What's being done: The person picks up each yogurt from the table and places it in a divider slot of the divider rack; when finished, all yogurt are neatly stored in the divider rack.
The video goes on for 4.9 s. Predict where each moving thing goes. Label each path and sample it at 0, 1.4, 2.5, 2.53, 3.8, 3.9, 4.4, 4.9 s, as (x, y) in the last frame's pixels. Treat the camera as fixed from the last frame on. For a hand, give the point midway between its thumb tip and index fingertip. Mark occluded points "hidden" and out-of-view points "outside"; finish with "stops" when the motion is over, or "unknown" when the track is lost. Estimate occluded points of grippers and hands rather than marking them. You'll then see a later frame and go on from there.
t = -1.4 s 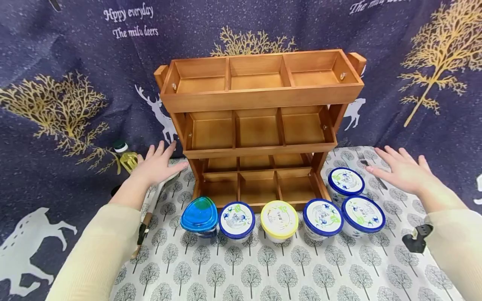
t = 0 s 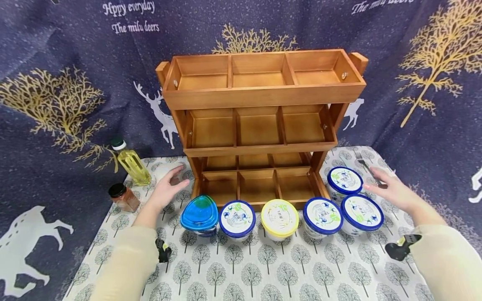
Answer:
blue-rimmed white yogurt cup: (345, 181) (343, 181) (351, 172) (350, 171) (306, 179) stops
left hand: (183, 173) (196, 190) unknown
right hand: (368, 176) (345, 176) (354, 169) (353, 169) (306, 178) (304, 178) (301, 181) (308, 178)

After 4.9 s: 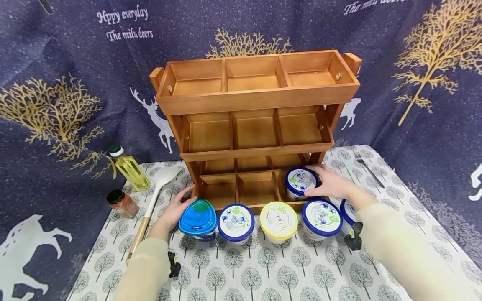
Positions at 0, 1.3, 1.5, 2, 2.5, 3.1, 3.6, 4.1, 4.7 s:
blue-rimmed white yogurt cup: (347, 212) (352, 213) (353, 214) (352, 208) (352, 204) (349, 181) (326, 179) (294, 179) (272, 180)
right hand: (306, 179) (346, 206) (349, 209) (351, 204) (352, 204) (352, 183) (329, 182) (298, 183) (273, 186)

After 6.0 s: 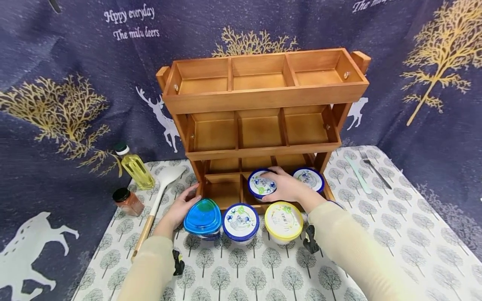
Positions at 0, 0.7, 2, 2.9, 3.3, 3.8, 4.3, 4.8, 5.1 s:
blue-rimmed white yogurt cup: (322, 221) (322, 221) (322, 221) (311, 223) (317, 220) (318, 208) (303, 192) (269, 187) (251, 188)
right hand: (260, 189) (264, 187) (315, 205) (322, 221) (327, 217) (327, 205) (313, 190) (272, 186) (253, 189)

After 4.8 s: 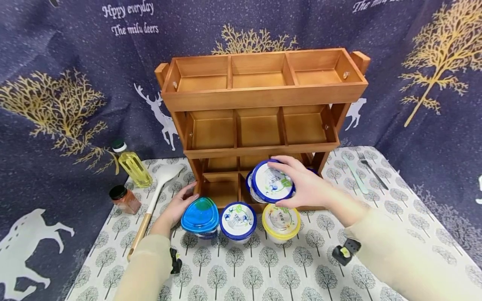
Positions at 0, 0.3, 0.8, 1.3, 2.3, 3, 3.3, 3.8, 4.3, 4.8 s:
blue-rimmed white yogurt cup: (273, 182) (253, 184) (236, 183) (229, 182) (224, 180) (222, 187) stops
right hand: (271, 185) (252, 188) (233, 187) (227, 185) (221, 182) (220, 191) (221, 191) (223, 186) (239, 183) (258, 195)

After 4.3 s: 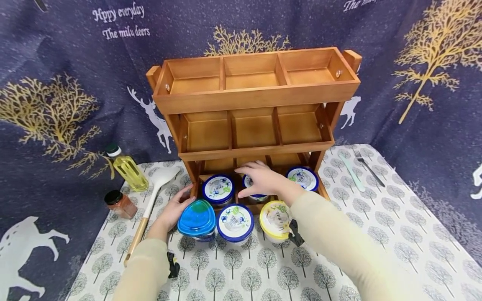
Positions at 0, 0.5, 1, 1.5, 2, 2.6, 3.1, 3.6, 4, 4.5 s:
yellow-rimmed white yogurt cup: (276, 221) (276, 221) (276, 224) (277, 223) (279, 220) (288, 209) (297, 188) (309, 156) (315, 141) (316, 133)
right hand: (235, 184) (254, 196) (276, 213) (277, 223) (280, 222) (288, 213) (297, 189) (313, 160) (319, 149) (320, 142)

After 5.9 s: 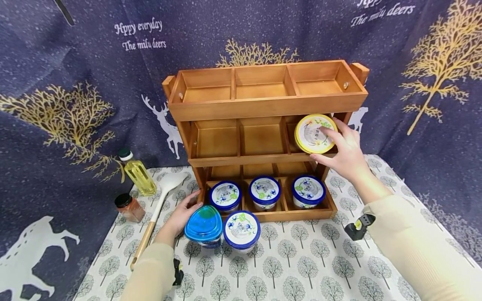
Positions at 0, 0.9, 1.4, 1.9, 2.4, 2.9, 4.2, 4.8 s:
blue-rimmed white yogurt cup: (242, 231) (242, 231) (242, 231) (242, 231) (242, 231) (241, 231) (247, 228) (260, 196)
right hand: (317, 143) (324, 144) (297, 168) (261, 212) (247, 231) (242, 233) (249, 231) (265, 202)

